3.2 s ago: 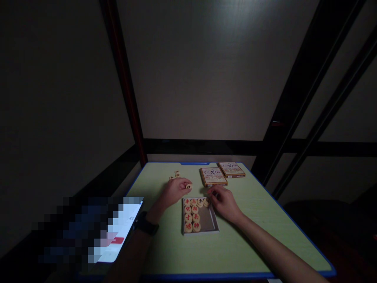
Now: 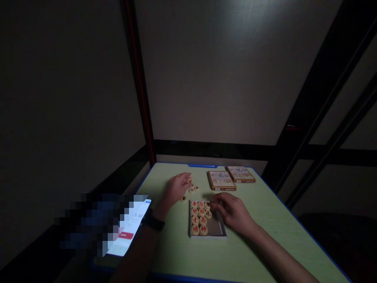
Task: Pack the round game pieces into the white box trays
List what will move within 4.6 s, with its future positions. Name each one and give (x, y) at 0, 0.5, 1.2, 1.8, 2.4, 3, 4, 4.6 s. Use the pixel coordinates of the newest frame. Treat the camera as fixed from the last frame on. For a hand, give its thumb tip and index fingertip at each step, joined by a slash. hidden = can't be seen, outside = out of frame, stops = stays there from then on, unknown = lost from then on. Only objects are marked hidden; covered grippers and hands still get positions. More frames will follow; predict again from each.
round wooden game piece: (189, 181) (209, 208) (209, 213) stops
round wooden game piece: hidden hidden hidden hidden hidden hidden (185, 199) (197, 188)
left hand: (190, 184)/(193, 176) (207, 212)/(213, 192) (180, 181)/(181, 185) (181, 182)/(182, 185) (170, 181)/(176, 175) (173, 185)/(178, 185) (183, 206)/(186, 199) (198, 192)/(199, 189)
right hand: (215, 204)/(212, 201) (211, 212)/(204, 205) (209, 217)/(205, 210) (213, 217)/(212, 214) (214, 211)/(214, 211) (187, 188)/(184, 190) (193, 196)/(190, 199) (209, 193)/(203, 191)

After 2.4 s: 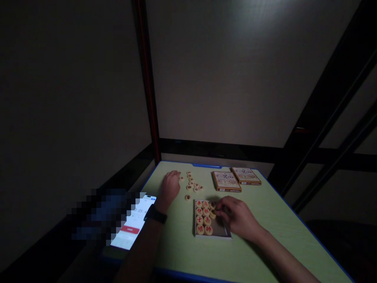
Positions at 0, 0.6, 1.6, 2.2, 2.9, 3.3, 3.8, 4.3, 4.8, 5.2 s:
round wooden game piece: hidden hidden (189, 199) (202, 188) (213, 202) (215, 196) (213, 200) (218, 214) stops
left hand: (175, 180)/(180, 174) (178, 184)/(183, 184) (187, 205)/(190, 198) (203, 192)/(204, 189) (211, 205)/(213, 194) (213, 202)/(213, 191) (212, 204)/(213, 192) (203, 186)/(202, 192) (203, 190)/(202, 197) (204, 191)/(204, 199)
right hand: (219, 212)/(219, 212) (191, 188)/(188, 189) (197, 196)/(194, 199) (213, 194)/(207, 191) (211, 206)/(209, 200) (215, 199)/(214, 189) (215, 203)/(210, 196) (224, 220)/(221, 218) (226, 219)/(224, 218) (229, 219)/(223, 212)

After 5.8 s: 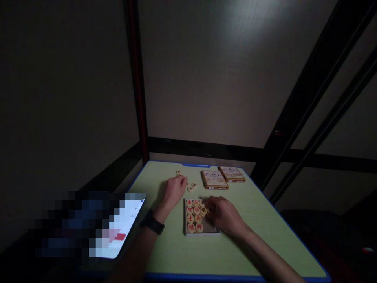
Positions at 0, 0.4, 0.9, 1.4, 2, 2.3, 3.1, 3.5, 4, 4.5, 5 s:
round wooden game piece: (178, 173) (178, 173) (178, 173) (178, 173) hidden hidden (212, 189) (205, 221) (204, 221) (205, 220) hidden
round wooden game piece: hidden hidden hidden hidden hidden (176, 178) (199, 184) (195, 183) (195, 185) (200, 189) (206, 217)
left hand: (185, 179)/(185, 184) (175, 186)/(176, 182) (172, 187)/(173, 185) (170, 187)/(175, 186) (170, 178)/(175, 175) (176, 171)/(178, 173) (200, 185)/(198, 181) (199, 185)/(195, 183) (200, 186)/(196, 183) (202, 193)/(201, 189) (179, 175)/(179, 179)
right hand: (213, 215)/(206, 207) (207, 190)/(199, 186) (196, 187)/(195, 189) (187, 173)/(184, 175) (177, 174)/(178, 172) (180, 173)/(179, 171) (210, 194)/(207, 189) (208, 227)/(207, 223) (212, 224)/(206, 215) (205, 199)/(201, 189) (211, 222)/(207, 220)

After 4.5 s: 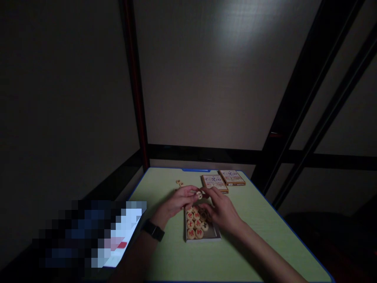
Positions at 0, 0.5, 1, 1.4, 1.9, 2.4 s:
round wooden game piece: (199, 194) (206, 223) stops
round wooden game piece: hidden (190, 195) (190, 195) (190, 195) (188, 193) (199, 192)
left hand: (200, 198)/(200, 195) (179, 181)/(179, 185) (177, 184)/(176, 188) (180, 194)/(184, 185) (177, 194)/(179, 191) (189, 194)/(192, 190)
right hand: (204, 205)/(200, 194) (211, 228)/(207, 226) (209, 231)/(203, 222) (202, 202)/(198, 199) (191, 196)/(189, 194) (202, 196)/(196, 195)

